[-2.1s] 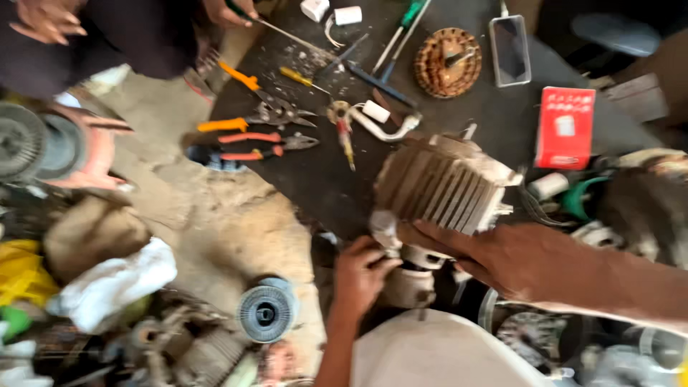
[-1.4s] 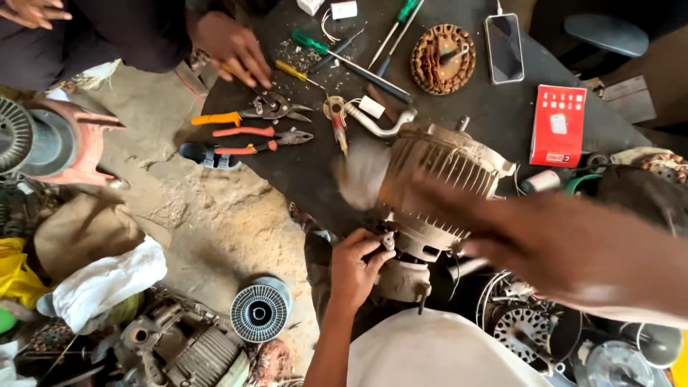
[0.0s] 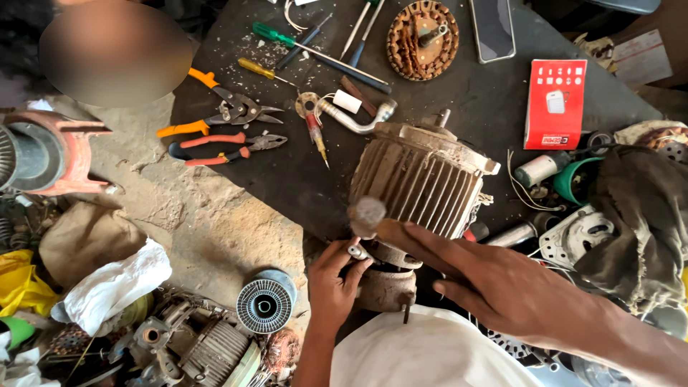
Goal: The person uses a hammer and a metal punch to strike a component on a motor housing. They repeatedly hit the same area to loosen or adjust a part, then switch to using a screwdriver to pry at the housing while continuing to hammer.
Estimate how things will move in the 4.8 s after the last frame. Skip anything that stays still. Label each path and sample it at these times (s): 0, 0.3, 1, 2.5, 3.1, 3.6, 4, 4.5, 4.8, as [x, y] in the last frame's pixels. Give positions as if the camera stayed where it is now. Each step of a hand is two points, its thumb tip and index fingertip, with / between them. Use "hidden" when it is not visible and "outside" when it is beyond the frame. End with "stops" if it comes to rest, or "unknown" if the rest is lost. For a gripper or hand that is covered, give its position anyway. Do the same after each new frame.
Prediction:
hammer with green grip: [441, 256] [427, 250] [414, 248] [507, 246] [465, 267] [429, 252] [504, 242] [555, 257] [562, 267]
metal punch: [358, 253] [357, 249] [358, 245] [355, 248] [361, 251] [362, 253] [343, 250] [304, 256] [303, 256]
left hand: [369, 257]/[362, 237] [367, 255]/[361, 233] [369, 254]/[361, 248] [364, 254]/[359, 233] [372, 257]/[367, 239] [373, 259]/[364, 251] [345, 252]/[344, 251] [295, 254]/[293, 242] [287, 254]/[294, 244]
right hand: [437, 289]/[414, 219] [422, 287]/[394, 214] [402, 284]/[370, 218] [494, 272]/[492, 202] [461, 292]/[441, 221] [419, 292]/[384, 222] [501, 282]/[500, 206] [556, 274]/[566, 250] [513, 274]/[510, 250]

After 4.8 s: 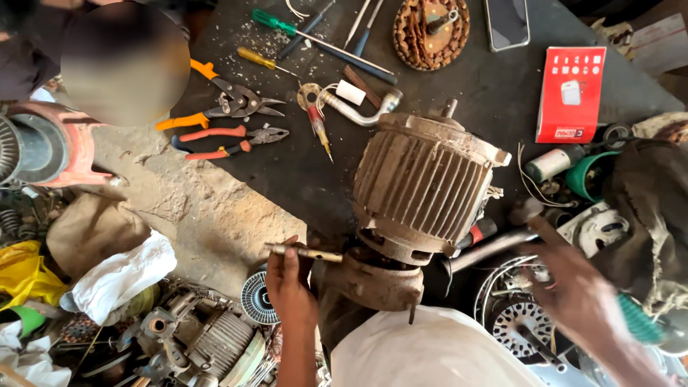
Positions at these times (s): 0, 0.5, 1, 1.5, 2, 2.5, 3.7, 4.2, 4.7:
hammer with green grip: [575, 263] [563, 276] stops
metal punch: [304, 253] [303, 244] [314, 236] [336, 246] [344, 244] [337, 255] [338, 251] [332, 252] [333, 257]
flanged pump housing of the motor: [378, 283] [384, 280] [388, 277] [394, 286] [396, 283] [388, 301] [362, 305] [363, 301] [363, 299]
left hand: [288, 251]/[295, 241] [288, 242]/[297, 233] [298, 232]/[302, 226] [321, 236]/[333, 235] [330, 234]/[342, 238] [322, 243]/[329, 245] [334, 231]/[340, 242] [330, 232]/[334, 242] [330, 236]/[335, 247]
right hand: [523, 272]/[520, 247] [423, 297]/[413, 265] [425, 305]/[427, 277] [414, 318]/[422, 273] [423, 294]/[412, 267] [408, 304]/[401, 281] [347, 297]/[342, 292] [343, 298]/[343, 294] [348, 296]/[349, 285]

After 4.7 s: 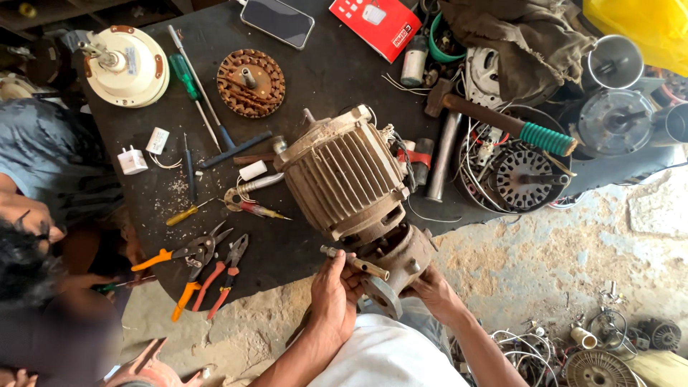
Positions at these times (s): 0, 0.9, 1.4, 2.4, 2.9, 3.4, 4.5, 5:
hammer with green grip: [495, 118] [495, 118] [495, 118] [495, 118] [495, 118] [495, 118] [504, 123] [481, 206]
metal punch: [356, 262] [357, 262] [359, 261] [359, 250] [364, 257] [373, 252] [392, 245] [391, 244]
flanged pump housing of the motor: [400, 263] [399, 262] [394, 258] [414, 243] [409, 243] [417, 254] stops
left hand: [339, 253]/[350, 255] [341, 253]/[353, 254] [342, 251]/[355, 253] [350, 257]/[350, 247] [376, 254]/[364, 244] [383, 250]/[372, 247] [401, 246]/[386, 233] [404, 246]/[387, 237]
right hand: [406, 272]/[401, 266] [411, 274]/[403, 271] [438, 269]/[434, 269] [441, 240]/[413, 210] [439, 235]/[414, 191] [449, 186]/[429, 171] [519, 155]/[507, 136] [490, 219]/[486, 196]

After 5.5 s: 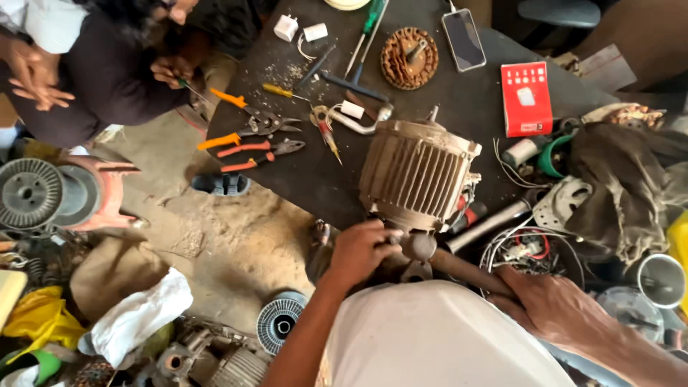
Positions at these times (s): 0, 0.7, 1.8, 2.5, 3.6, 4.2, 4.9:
hammer with green grip: [484, 279] [492, 254] [472, 258] [479, 254] [501, 246] [451, 245] [462, 257]
metal punch: [391, 240] [385, 238] [383, 245] [387, 241] [379, 235] stops
left hand: [398, 250]/[397, 235] [390, 247]/[391, 231] [391, 252]/[388, 243] [394, 249]/[392, 234] [387, 244]/[385, 228] [389, 247]/[384, 236] [396, 248]/[382, 241]
right hand: [489, 298]/[502, 280] [493, 273]/[508, 260] [482, 278]/[492, 256] [480, 274]/[497, 258] [503, 271]/[520, 259] [463, 267]/[475, 244] [474, 267]/[475, 247]

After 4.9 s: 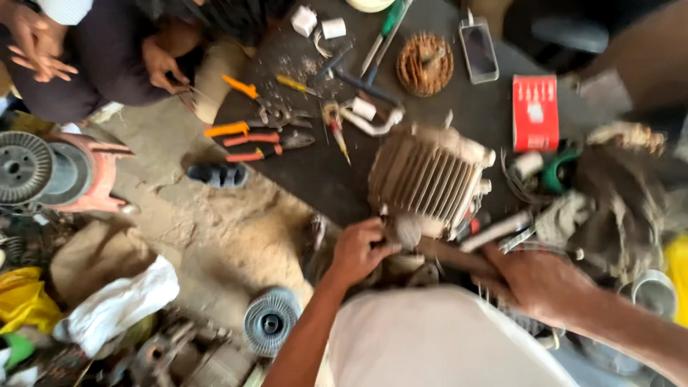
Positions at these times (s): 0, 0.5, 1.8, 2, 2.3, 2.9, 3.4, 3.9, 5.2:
hammer with green grip: [468, 261] [503, 244] [470, 226] [446, 234] [476, 225] [451, 251] [457, 246] [495, 233] [494, 249]
left hand: [400, 247]/[386, 239] [387, 238]/[387, 223] [384, 242]/[384, 230] [389, 243]/[386, 227] [386, 239]/[385, 227] [388, 248]/[386, 240] [389, 246]/[383, 230] stops
right hand: [480, 272]/[481, 252] [506, 265]/[520, 247] [458, 254]/[466, 216] [469, 258]/[481, 224] [486, 250]/[503, 234] [465, 272]/[477, 249] [470, 257]/[454, 240] [503, 255]/[521, 250] [497, 271]/[514, 266]

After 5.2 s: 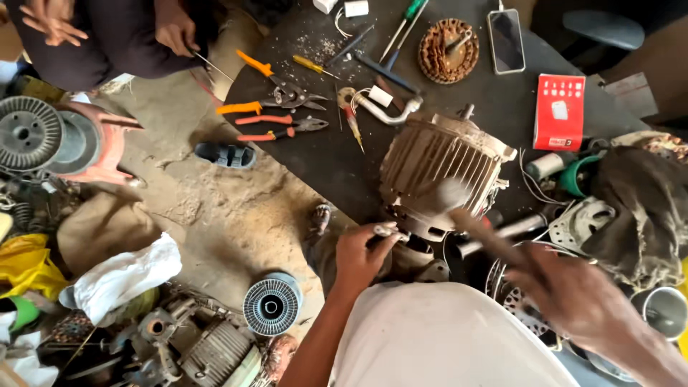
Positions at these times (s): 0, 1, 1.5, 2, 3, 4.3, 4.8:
hammer with green grip: [505, 250] [589, 232] stops
metal punch: [389, 232] [343, 214] [356, 209] [346, 176] [366, 184] [390, 247] [389, 212]
flanged pump housing of the motor: [412, 263] [412, 263] [415, 253] [415, 255] [401, 255] [418, 243] [418, 251]
left hand: [396, 236]/[393, 228] [339, 210]/[340, 207] [353, 204]/[353, 205] [347, 171]/[348, 173] [371, 180]/[375, 181] [393, 261]/[402, 264] [401, 230]/[398, 228]
right hand: [508, 273]/[525, 270] [528, 281]/[521, 267] [436, 285]/[442, 264] [433, 282]/[447, 269] [426, 279]/[439, 269] [449, 274]/[440, 268] [453, 284]/[449, 272]

